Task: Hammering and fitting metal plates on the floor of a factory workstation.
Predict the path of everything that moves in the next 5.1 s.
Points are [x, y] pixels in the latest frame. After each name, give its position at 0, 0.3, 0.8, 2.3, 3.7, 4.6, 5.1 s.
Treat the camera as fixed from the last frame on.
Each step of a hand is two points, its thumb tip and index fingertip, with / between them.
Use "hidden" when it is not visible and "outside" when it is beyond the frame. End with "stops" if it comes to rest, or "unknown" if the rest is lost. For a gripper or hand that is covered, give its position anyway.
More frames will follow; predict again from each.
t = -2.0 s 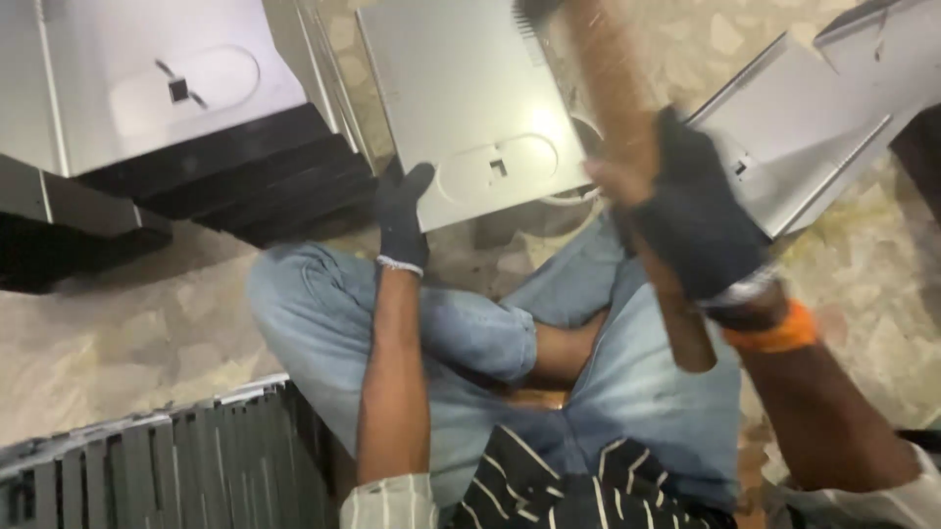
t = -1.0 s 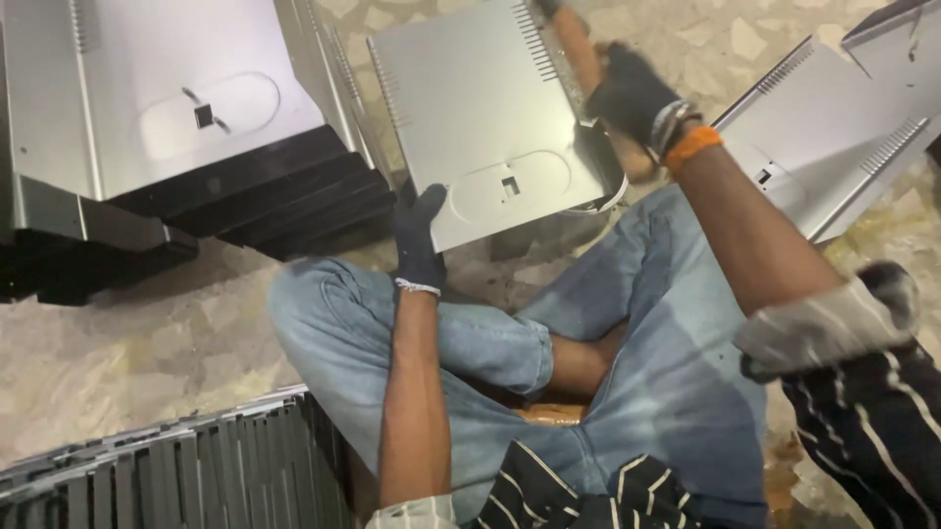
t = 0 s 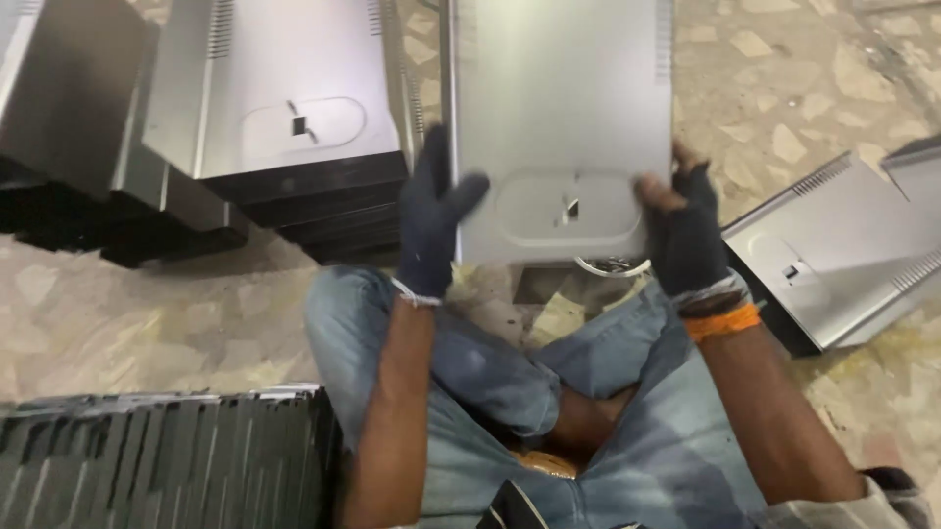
vented silver metal cover: [562, 110] [374, 45] [260, 66] [357, 47] stops
left hand: [480, 177]/[437, 123] [276, 51]/[268, 13] [165, 77]/[150, 58] [531, 224]/[543, 190] [542, 269]/[536, 220] [573, 281]/[550, 226] [576, 283]/[542, 221]
right hand: [643, 180]/[652, 137] [529, 49]/[538, 33] [362, 58]/[379, 32] [595, 227]/[601, 220] [594, 219]/[597, 211] [572, 251]/[580, 241] [577, 227]/[572, 221]

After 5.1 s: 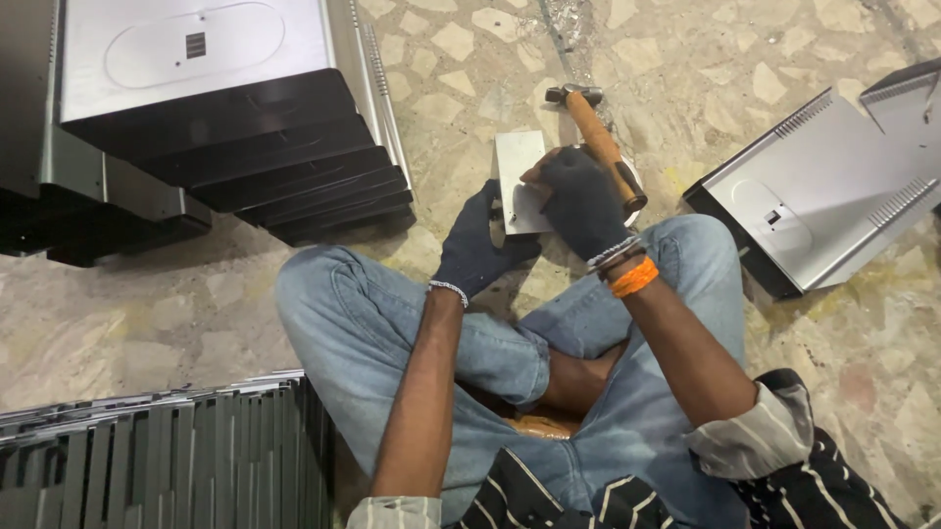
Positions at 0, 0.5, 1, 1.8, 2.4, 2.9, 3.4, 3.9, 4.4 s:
vented silver metal cover: [816, 188] [816, 188] [816, 188] [866, 195] [852, 163] outside [630, 84] [509, 115] [515, 125]
left hand: [539, 245]/[500, 182] [537, 246]/[498, 181] [534, 230]/[499, 160] [825, 260]/[813, 259] [782, 253]/[791, 245] [802, 319]/[835, 330] [545, 112]/[559, 95] [434, 182]/[441, 171] [456, 189]/[455, 165]
right hand: [535, 187]/[530, 180] [537, 188]/[535, 163] [703, 182]/[713, 169] [880, 271]/[902, 273] [847, 274]/[827, 259] [822, 194]/[781, 138] [741, 135]/[711, 123] [607, 218]/[631, 165] [605, 224]/[627, 181]

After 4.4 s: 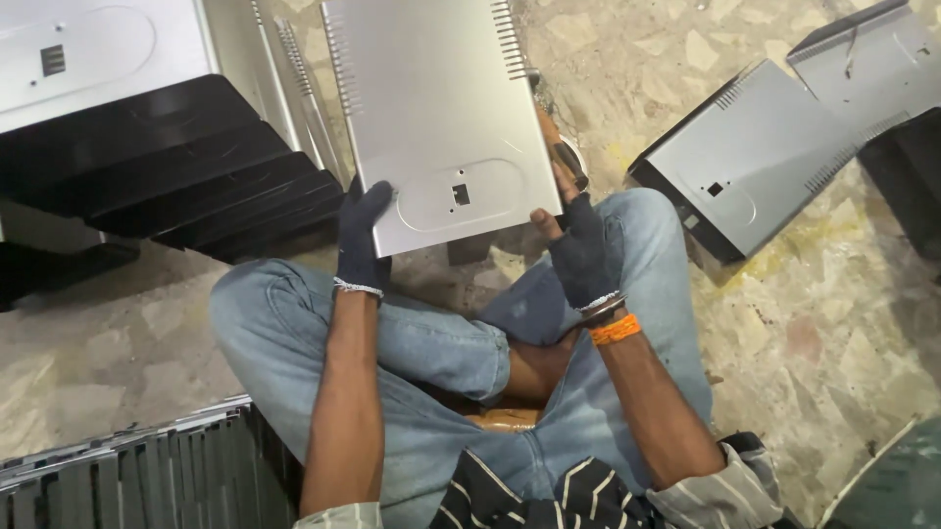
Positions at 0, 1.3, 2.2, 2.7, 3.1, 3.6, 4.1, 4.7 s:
vented silver metal cover: [438, 115] [440, 112] [444, 109] [453, 115] [456, 107] [451, 104] [444, 112] [443, 113]

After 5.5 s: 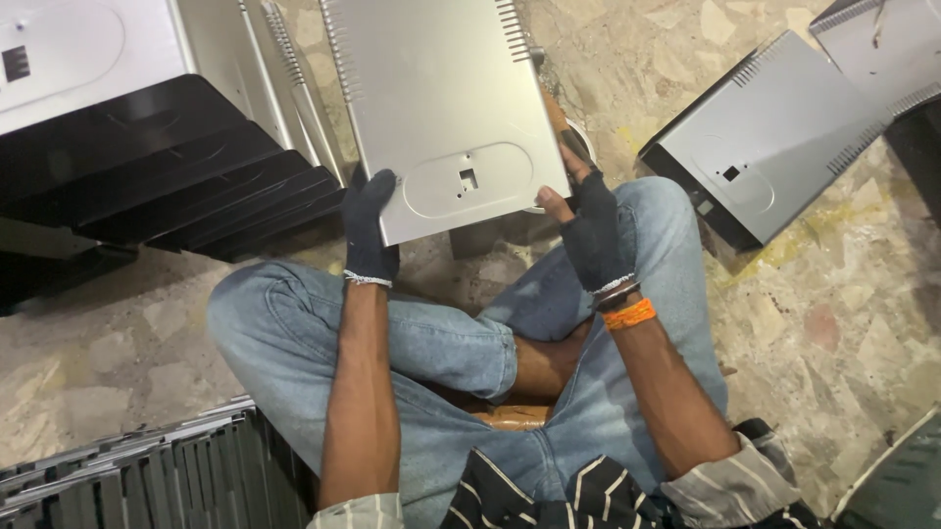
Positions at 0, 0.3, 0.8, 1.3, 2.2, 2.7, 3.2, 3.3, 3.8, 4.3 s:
wooden-handled hammer: [557, 112] [557, 112] [556, 111] [609, 166] [543, 198] [546, 191] [540, 194] [536, 200] [739, 120] [686, 93]
right hand: [541, 192]/[558, 148] [550, 186]/[559, 158] [562, 133]/[567, 130] [586, 217]/[593, 194] [536, 243]/[561, 202] [532, 231]/[558, 194] [530, 236]/[559, 201] [527, 242]/[555, 209] [571, 202]/[605, 165] [584, 121]/[648, 83]

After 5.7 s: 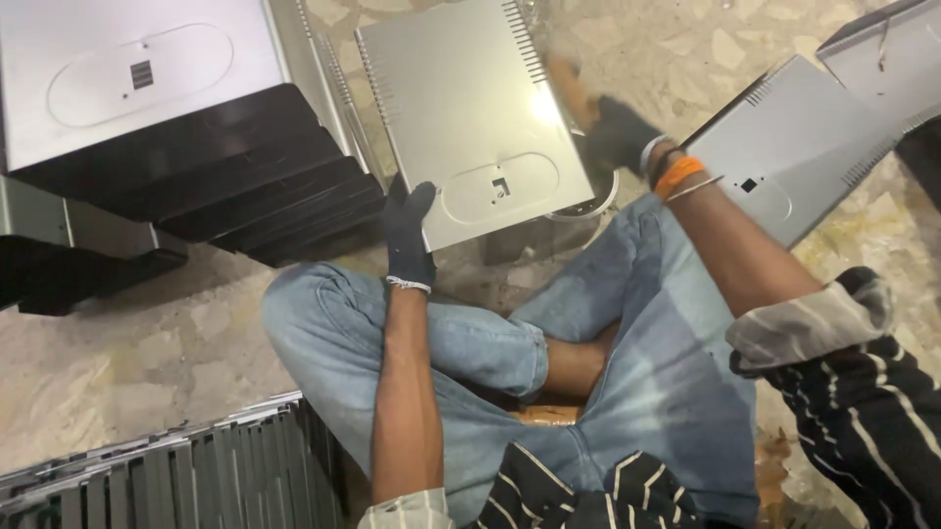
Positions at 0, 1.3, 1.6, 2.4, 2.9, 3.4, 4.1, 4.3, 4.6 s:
wooden-handled hammer: [584, 110] [587, 124] [587, 124] [587, 124] [587, 124] [587, 124] [587, 124] [591, 118] [619, 86]
vented silver metal cover: [470, 118] [453, 94] [458, 109] [487, 113] [482, 121] [483, 121] [487, 119] stops
left hand: [428, 188]/[420, 166] [389, 187]/[436, 182] [391, 188]/[424, 204] [413, 190]/[418, 180] [422, 187]/[421, 156] [421, 187]/[422, 157] [425, 188]/[424, 167] stops
right hand: [583, 141]/[590, 110] [505, 199]/[502, 183] [502, 207]/[500, 193] [607, 144]/[587, 131] [570, 171]/[575, 126] [568, 170]/[575, 123] [597, 127]/[608, 134] [582, 136]/[591, 126] [607, 127]/[619, 96]

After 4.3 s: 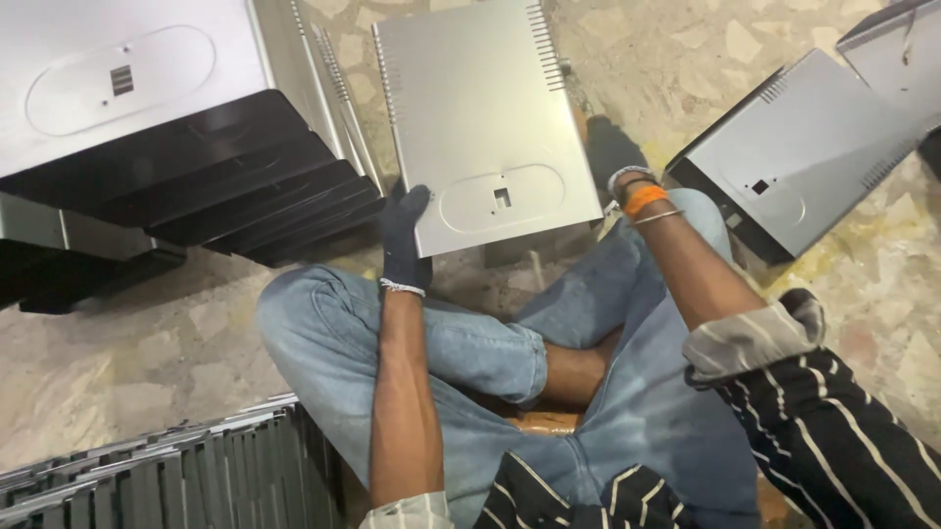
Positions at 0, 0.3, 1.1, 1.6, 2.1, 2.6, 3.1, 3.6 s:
wooden-handled hammer: [585, 125] [606, 98] [504, 326] hidden hidden [447, 422] [571, 275] [566, 136]
right hand: [583, 138]/[592, 127] [607, 130]/[619, 97] [549, 273]/[575, 267] [611, 217]/[616, 217] [598, 224]/[608, 210] [589, 230]/[614, 233] [595, 177]/[619, 160] [584, 157]/[590, 127]

